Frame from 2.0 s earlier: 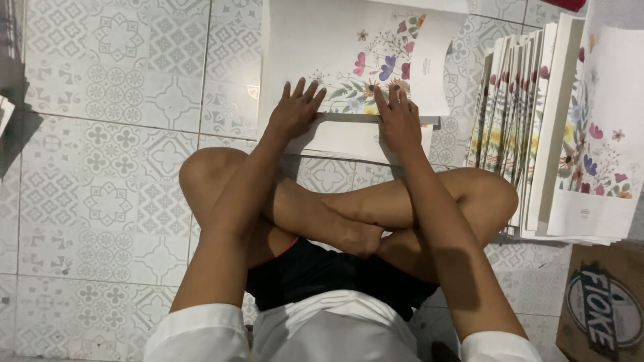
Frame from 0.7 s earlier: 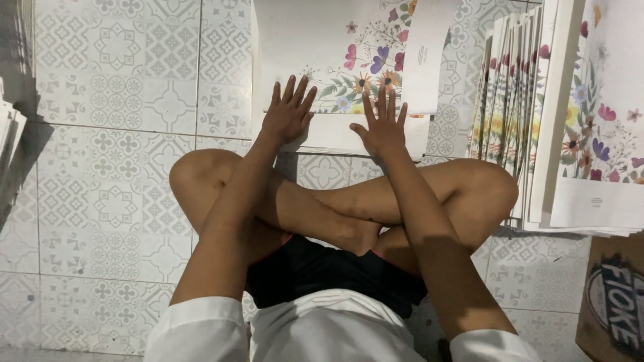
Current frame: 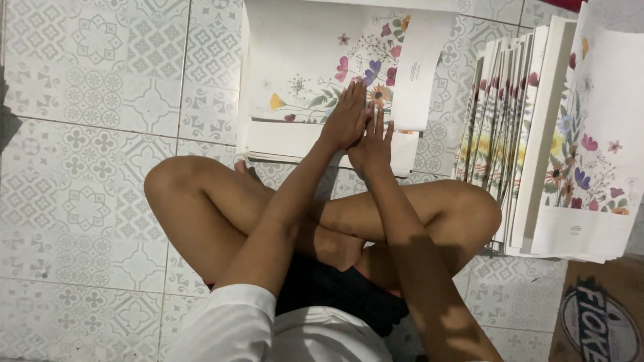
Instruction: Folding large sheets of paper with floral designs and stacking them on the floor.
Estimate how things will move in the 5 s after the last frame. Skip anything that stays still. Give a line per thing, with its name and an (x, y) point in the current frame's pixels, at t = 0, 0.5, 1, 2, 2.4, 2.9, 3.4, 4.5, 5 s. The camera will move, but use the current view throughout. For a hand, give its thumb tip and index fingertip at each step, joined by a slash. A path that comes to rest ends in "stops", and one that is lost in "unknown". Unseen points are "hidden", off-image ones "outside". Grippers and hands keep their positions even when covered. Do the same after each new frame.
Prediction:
white floral paper sheet: (344, 65) (345, 62) (342, 61) (333, 63) (333, 67) (332, 66) (338, 62) (348, 52) (346, 80)
left hand: (369, 110)/(365, 84) (299, 100)/(289, 73) (289, 107)/(270, 73) (292, 109)/(272, 79) (294, 108)/(272, 80) (296, 114)/(272, 80) (297, 121)/(273, 78) (286, 98)/(281, 74) (281, 24)/(305, 12)
right hand: (350, 142)/(362, 110) (337, 134)/(355, 106) (333, 134)/(352, 105) (277, 115)/(285, 87) (344, 119)/(361, 94) (374, 110)/(400, 93) (415, 104)/(436, 100) (291, 159)/(293, 155) (373, 153)/(364, 106)

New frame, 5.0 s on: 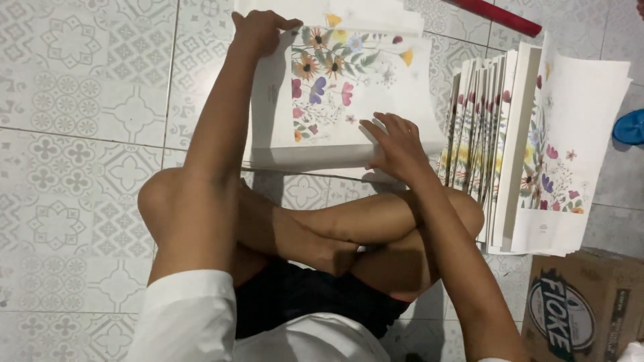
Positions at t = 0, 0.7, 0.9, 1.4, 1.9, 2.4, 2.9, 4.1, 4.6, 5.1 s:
white floral paper sheet: (342, 96) (350, 100) (355, 96) (357, 97) (350, 87) (357, 79) (344, 84) (340, 74) (348, 92) (347, 93)
left hand: (272, 36)/(297, 26) (303, 145)/(327, 119) (296, 134)/(320, 110) (307, 148)/(330, 121) (261, 112)/(243, 110) (255, 96)/(253, 95) (249, 103)/(247, 108) (252, 91)/(225, 70) (269, 109)/(244, 82) (327, 151)/(335, 125)
right hand: (371, 168)/(363, 123) (382, 114)/(390, 85) (372, 131)/(376, 105) (352, 164)/(360, 129) (424, 127)/(421, 134) (433, 126)/(431, 127) (417, 133)/(418, 139) (401, 123)/(435, 109) (403, 132)/(433, 107) (341, 147)/(338, 123)

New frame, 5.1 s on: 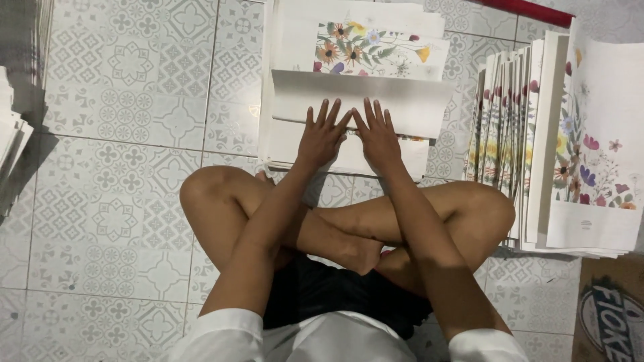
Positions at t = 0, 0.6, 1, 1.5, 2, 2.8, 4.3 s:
white floral paper sheet: (360, 80) (358, 77) (358, 75) (349, 70) (352, 69) (352, 71) (348, 67)
left hand: (345, 137)/(351, 112) (351, 141)/(352, 119) (325, 133)/(314, 110) (302, 136)/(290, 110) (303, 137)/(291, 111) (307, 122)/(297, 111) (318, 109)/(317, 88)
right hand: (356, 131)/(353, 108) (353, 132)/(354, 111) (350, 135)/(354, 115) (305, 132)/(314, 111) (374, 130)/(386, 114) (390, 103)/(394, 64) (354, 118)/(360, 95)

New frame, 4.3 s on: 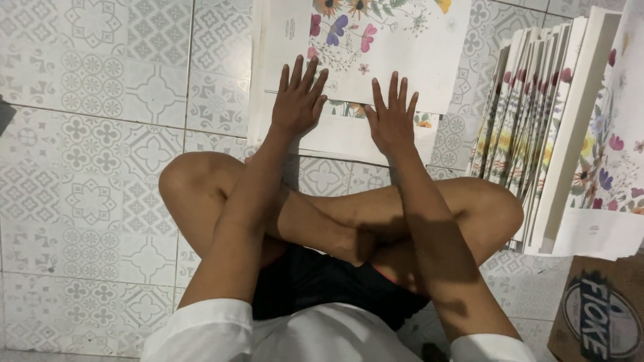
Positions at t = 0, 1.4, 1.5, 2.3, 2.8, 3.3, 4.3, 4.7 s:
white floral paper sheet: (364, 45) (367, 37) (366, 39) (366, 40) (363, 40) (372, 37) (379, 64) (369, 63)
left hand: (325, 96)/(325, 70) (322, 85)/(307, 59) (313, 89)/(297, 62) (305, 94)/(291, 71) (303, 93)/(289, 69) (311, 101)/(299, 67) (329, 102)/(321, 76) (324, 114)/(302, 87)
right hand: (366, 108)/(375, 80) (366, 104)/(378, 78) (365, 104)/(377, 79) (322, 95)/(339, 69) (346, 98)/(359, 74) (429, 105)/(462, 95) (416, 108)/(425, 90) (417, 106)/(429, 87)

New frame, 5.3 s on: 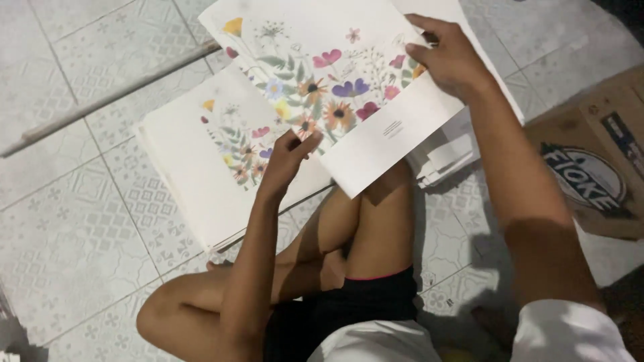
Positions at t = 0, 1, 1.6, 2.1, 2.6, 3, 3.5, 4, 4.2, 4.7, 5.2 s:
white floral paper sheet: (337, 70) (431, 65) (421, 71) (421, 75) (429, 65) stops
white floral paper sheet: (229, 153) (229, 153) (229, 153) (229, 153) (229, 153) (229, 153) (241, 138) (225, 132) (224, 132) (243, 139) (231, 140)
left hand: (317, 135)/(307, 151) (424, 100)/(417, 70) (413, 112)/(408, 83) (410, 116)/(402, 90) (233, 188)/(216, 181) (218, 195)/(201, 198) (212, 196)/(200, 196) (209, 196)/(206, 201) (240, 197)/(237, 205) (286, 191)/(280, 203) (293, 183)/(306, 185)
right hand: (413, 52)/(412, 18) (456, 69)/(482, 45) (450, 73)/(476, 47) (450, 79)/(476, 54) (312, 122)/(324, 104) (312, 148)/(330, 138) (311, 141)/(314, 125) (299, 135)/(323, 119) (287, 150)/(297, 150) (300, 138)/(323, 117) (308, 130)/(309, 113)

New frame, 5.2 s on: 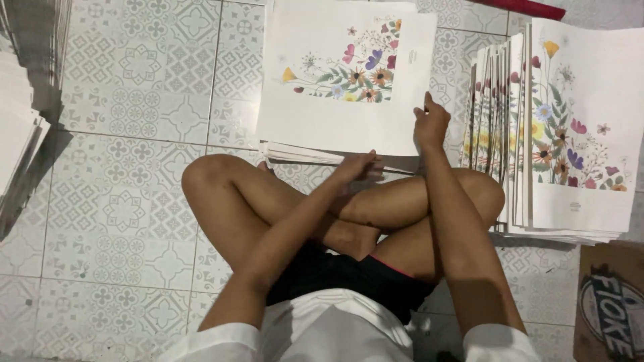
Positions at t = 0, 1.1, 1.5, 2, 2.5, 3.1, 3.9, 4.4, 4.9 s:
white floral paper sheet: (344, 72) (349, 76) (352, 78) (352, 70) (350, 81) (354, 83) (358, 71) (356, 75) (348, 80)
left hand: (377, 147)/(382, 157) (277, 114)/(268, 100) (280, 107)/(276, 99) (262, 98)/(259, 90) (278, 110)/(267, 103) (285, 102)/(267, 93) (277, 99)/(272, 60) (279, 91)/(278, 75) (280, 82)/(278, 82)
right hand: (417, 108)/(429, 93) (399, 118)/(420, 95) (414, 111)/(428, 95) (430, 100)/(429, 95) (428, 107)/(427, 101) (430, 102)/(429, 102) (439, 98)/(462, 58) (439, 97)/(444, 80) (429, 95)/(439, 78)

